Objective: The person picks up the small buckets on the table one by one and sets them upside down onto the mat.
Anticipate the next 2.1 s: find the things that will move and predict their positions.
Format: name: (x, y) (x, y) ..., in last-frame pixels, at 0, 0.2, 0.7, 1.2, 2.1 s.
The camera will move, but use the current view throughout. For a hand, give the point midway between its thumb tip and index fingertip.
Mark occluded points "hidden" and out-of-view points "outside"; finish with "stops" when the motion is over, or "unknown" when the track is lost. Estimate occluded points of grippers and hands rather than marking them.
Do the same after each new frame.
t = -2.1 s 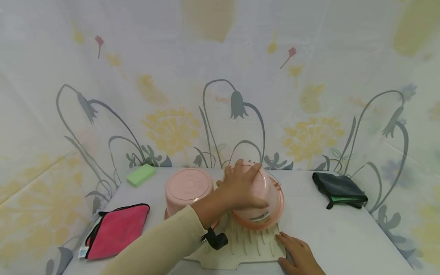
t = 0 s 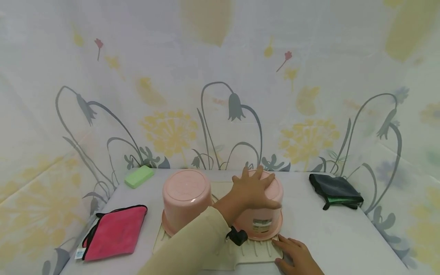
left hand: (279, 187) (279, 187) (274, 184) (272, 185) (262, 192)

